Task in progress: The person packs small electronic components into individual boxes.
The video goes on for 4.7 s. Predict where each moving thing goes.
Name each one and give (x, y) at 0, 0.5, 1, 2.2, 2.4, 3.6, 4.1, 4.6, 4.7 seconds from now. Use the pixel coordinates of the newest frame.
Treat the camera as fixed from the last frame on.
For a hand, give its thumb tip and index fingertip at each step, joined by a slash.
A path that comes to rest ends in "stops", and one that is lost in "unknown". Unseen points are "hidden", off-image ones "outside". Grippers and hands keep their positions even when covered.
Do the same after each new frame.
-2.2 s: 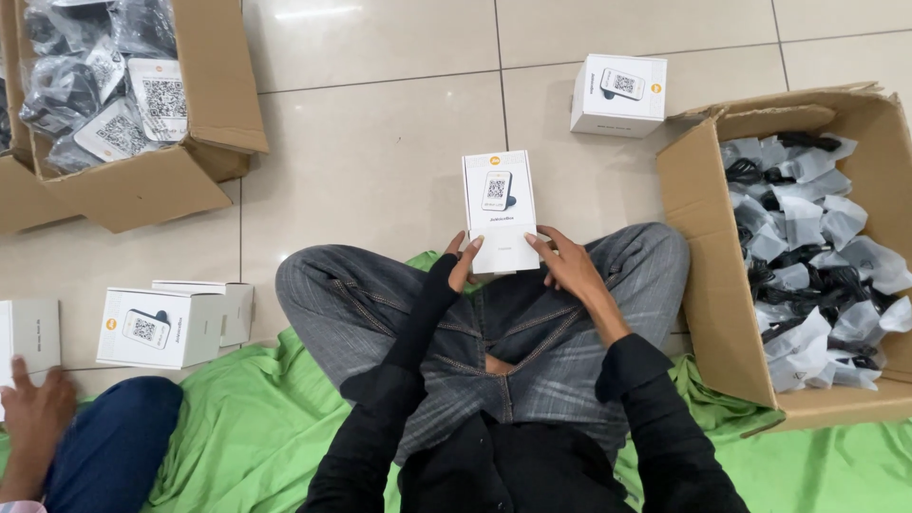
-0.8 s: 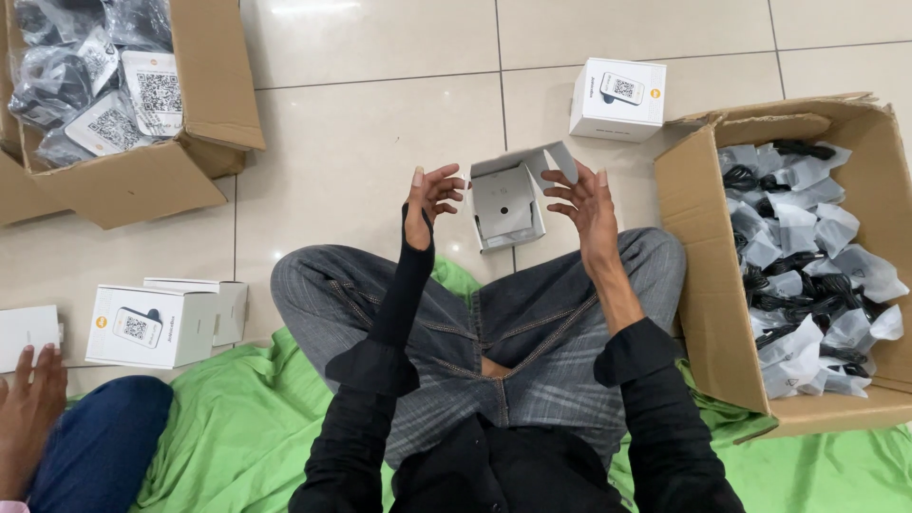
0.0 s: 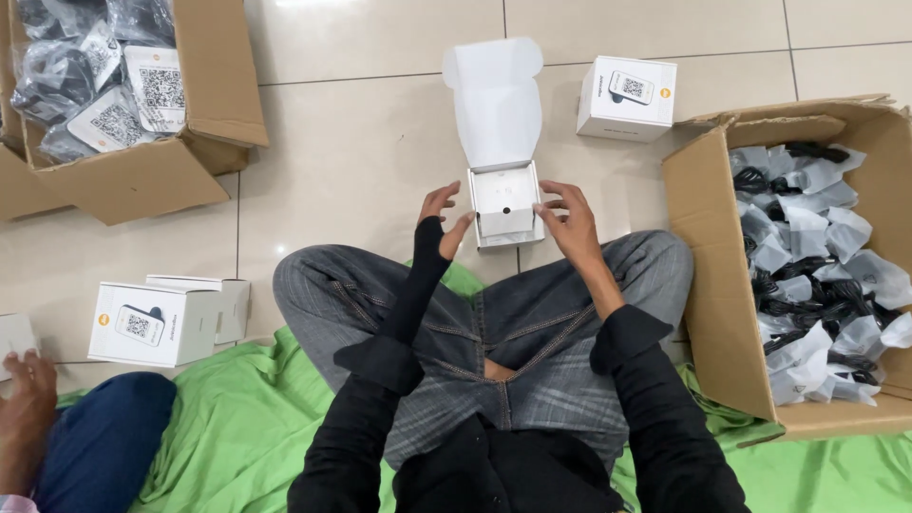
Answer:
white product box with QR picture: (504, 200) (506, 202) (510, 216) (534, 215) (534, 215) (534, 215) (534, 215) (490, 209) (491, 209)
white cardboard insert: (504, 201) (506, 202) (509, 202) (612, 202) stops
coiled black cable: hidden hidden hidden hidden hidden outside (666, 177) (529, 201) (521, 220)
charger in translucent wrap: hidden hidden hidden hidden hidden (859, 274) (600, 209) (464, 207) (467, 205)
left hand: (468, 213)/(451, 179) (476, 221)/(470, 171) (476, 226)/(471, 177) (804, 295)/(853, 275) (791, 315)/(832, 307) (841, 280)/(848, 258) (585, 219)/(584, 205) (450, 212)/(446, 200) (451, 207)/(451, 196)
right hand: (540, 202)/(543, 179) (532, 216)/(531, 170) (543, 222)/(543, 171) (879, 291)/outside (862, 324)/(895, 304) (855, 314)/(870, 311) (647, 194)/(652, 185) (528, 210)/(536, 207) (525, 228)/(532, 226)

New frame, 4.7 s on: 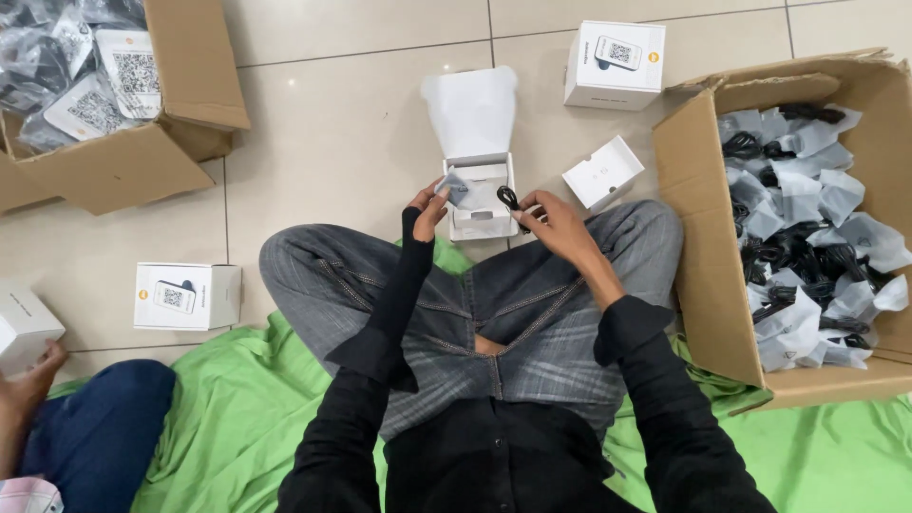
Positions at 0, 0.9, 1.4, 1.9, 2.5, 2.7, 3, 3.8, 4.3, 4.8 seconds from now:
white product box with QR picture: (480, 194) (480, 194) (480, 194) (480, 194) (485, 198) (485, 199) (489, 201) (496, 208) (496, 207) (504, 203)
coiled black cable: (510, 204) (470, 218) (470, 218) (470, 218) (470, 218) hidden hidden hidden hidden hidden
charger in translucent wrap: (459, 190) (454, 191) (459, 207) (477, 217) (500, 219) (497, 220) (495, 212) (496, 205) stops
left hand: (442, 192)/(442, 181) (442, 201)/(442, 188) (463, 211)/(456, 190) (478, 210)/(476, 201) (465, 212)/(452, 171) (463, 192)/(473, 151) (481, 209)/(486, 165) (490, 226)/(488, 168) (493, 220)/(491, 166) (493, 217)/(491, 165)
right hand: (516, 212)/(523, 209) (481, 201)/(488, 166) (471, 237)/(465, 187) (478, 240)/(478, 199) (504, 235)/(507, 206) (501, 234)/(499, 206) (502, 223)/(498, 194) (501, 214)/(502, 191) (502, 216)/(503, 193) (622, 181)/(631, 137)

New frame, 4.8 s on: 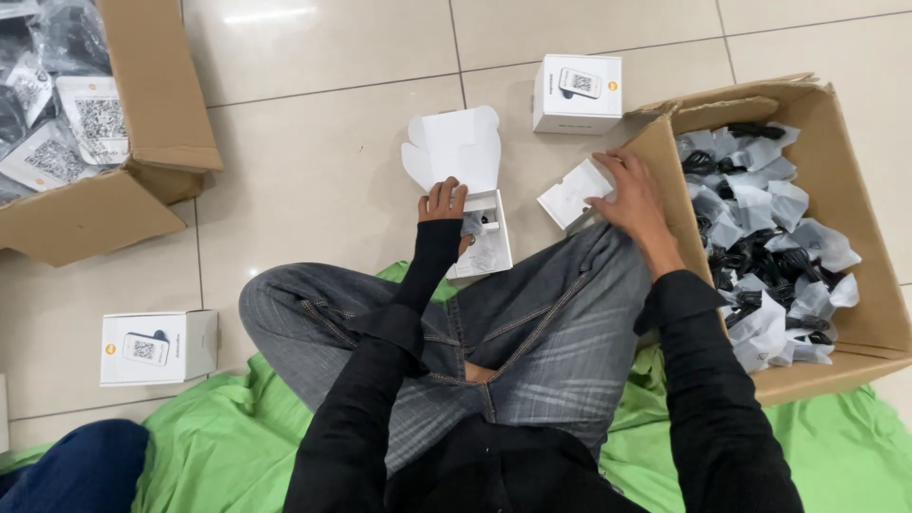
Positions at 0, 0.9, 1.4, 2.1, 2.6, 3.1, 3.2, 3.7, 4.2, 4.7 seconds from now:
white cardboard insert: (576, 195) (570, 182) (506, 187) (463, 200) (464, 200) (466, 201) (466, 201) (460, 200) (460, 202) (463, 211)
left hand: (468, 239)/(463, 189) (491, 241)/(479, 185) (473, 212)/(450, 154) (436, 207)/(422, 163) (444, 220)/(428, 171) (452, 231)/(436, 176) (453, 232)/(435, 178) (446, 222)/(411, 171) (451, 232)/(421, 185) (446, 218)/(431, 194)
right hand: (588, 198)/(593, 157) (576, 200)/(580, 192) (554, 207)/(548, 199) (508, 208)/(496, 155) (495, 219)/(481, 166) (499, 221)/(480, 168) (500, 218)/(480, 167) (492, 214)/(497, 145) (483, 208)/(484, 167) (483, 195)/(486, 175)

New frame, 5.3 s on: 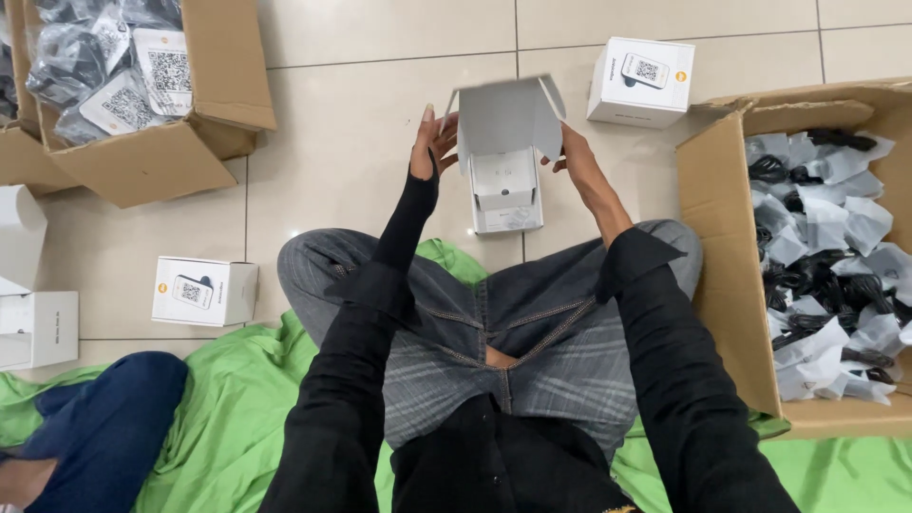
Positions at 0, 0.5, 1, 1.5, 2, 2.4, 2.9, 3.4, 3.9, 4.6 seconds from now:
white product box with QR picture: (506, 178) (512, 188) (512, 195) (515, 200) (508, 207) (507, 191) (507, 195) (507, 195) (508, 196) (504, 185)
left hand: (425, 114)/(456, 117) (464, 139)/(481, 140) (471, 155)/(481, 145) (478, 167)/(474, 144) (487, 198)/(468, 167) (472, 197)/(457, 169) (481, 237)/(471, 215) (482, 237)/(469, 203) (489, 237)/(468, 173) (489, 230)/(484, 164)
right hand: (561, 124)/(540, 127) (553, 151)/(541, 141) (564, 141)/(539, 152) (555, 157)/(542, 155) (534, 203)/(541, 163) (544, 197)/(552, 172) (536, 235)/(545, 201) (537, 240)/(548, 195) (531, 243)/(545, 174) (519, 234)/(518, 166)

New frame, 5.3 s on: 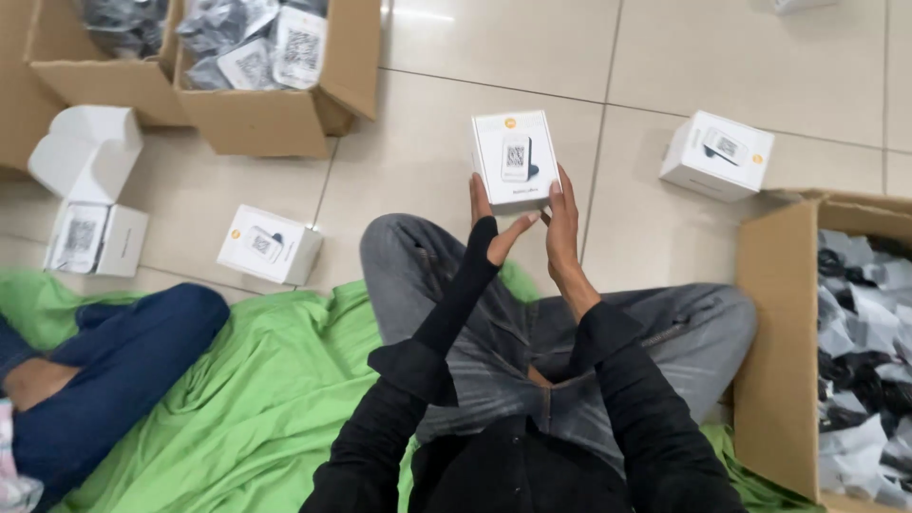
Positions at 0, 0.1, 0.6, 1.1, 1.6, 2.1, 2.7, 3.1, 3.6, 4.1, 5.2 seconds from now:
white product box with QR picture: (514, 161) (448, 128) (216, 239) (229, 229) stops
white product box with QR picture: (718, 157) (718, 157) (718, 157) (718, 157) (718, 157) (701, 142) (621, 158) (588, 183) (574, 201) (569, 211) (614, 114)
left hand: (529, 215)/(477, 176) (474, 198)/(405, 160) (276, 270)/(206, 274) (270, 284)/(197, 287) (474, 119)/(410, 61) (687, 187)/(686, 117) (588, 206)/(581, 159) (552, 204)/(547, 175) (554, 218)/(537, 209) (544, 229)/(536, 228) (422, 196)/(417, 154)
right hand: (555, 183)/(554, 165) (497, 154)/(496, 132) (265, 233)/(235, 202) (293, 242)/(266, 181) (579, 96)/(619, 44) (729, 168)/(782, 155) (659, 190)/(696, 169) (622, 211)/(634, 199) (607, 225)/(614, 216) (601, 235)/(604, 240) (600, 198)/(624, 156)

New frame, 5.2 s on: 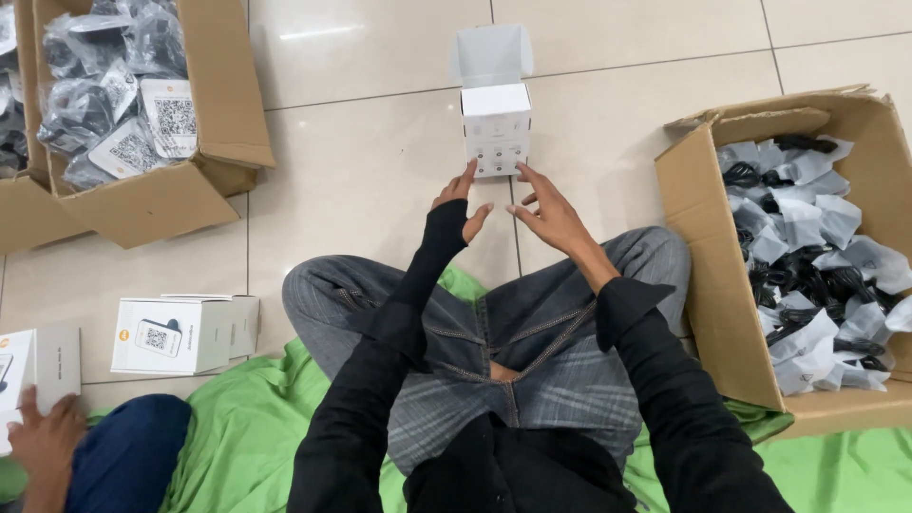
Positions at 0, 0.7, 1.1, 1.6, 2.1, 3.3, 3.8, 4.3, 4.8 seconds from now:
white product box with QR picture: (496, 125) (483, 111) (499, 162) (497, 160) (503, 199) (492, 226) stops
white cardboard insert: hidden hidden hidden hidden hidden (493, 234) (494, 222) (582, 210) (608, 229)
left hand: (338, 257)/(323, 216) (101, 427)/(98, 411) (72, 433)/(75, 421) (26, 421)/(46, 388) (305, 274)/(314, 268) (478, 237)/(474, 200) (460, 240)/(473, 195) (544, 226)/(565, 164) (707, 274)/(758, 227)
right hand: (510, 208)/(520, 161) (512, 155)/(529, 115) (526, 155)/(535, 153) (548, 150)/(537, 149) (541, 237)/(548, 209) (510, 246)/(507, 215) (522, 244)/(500, 199) (609, 230)/(611, 171) (825, 255)/(846, 220)

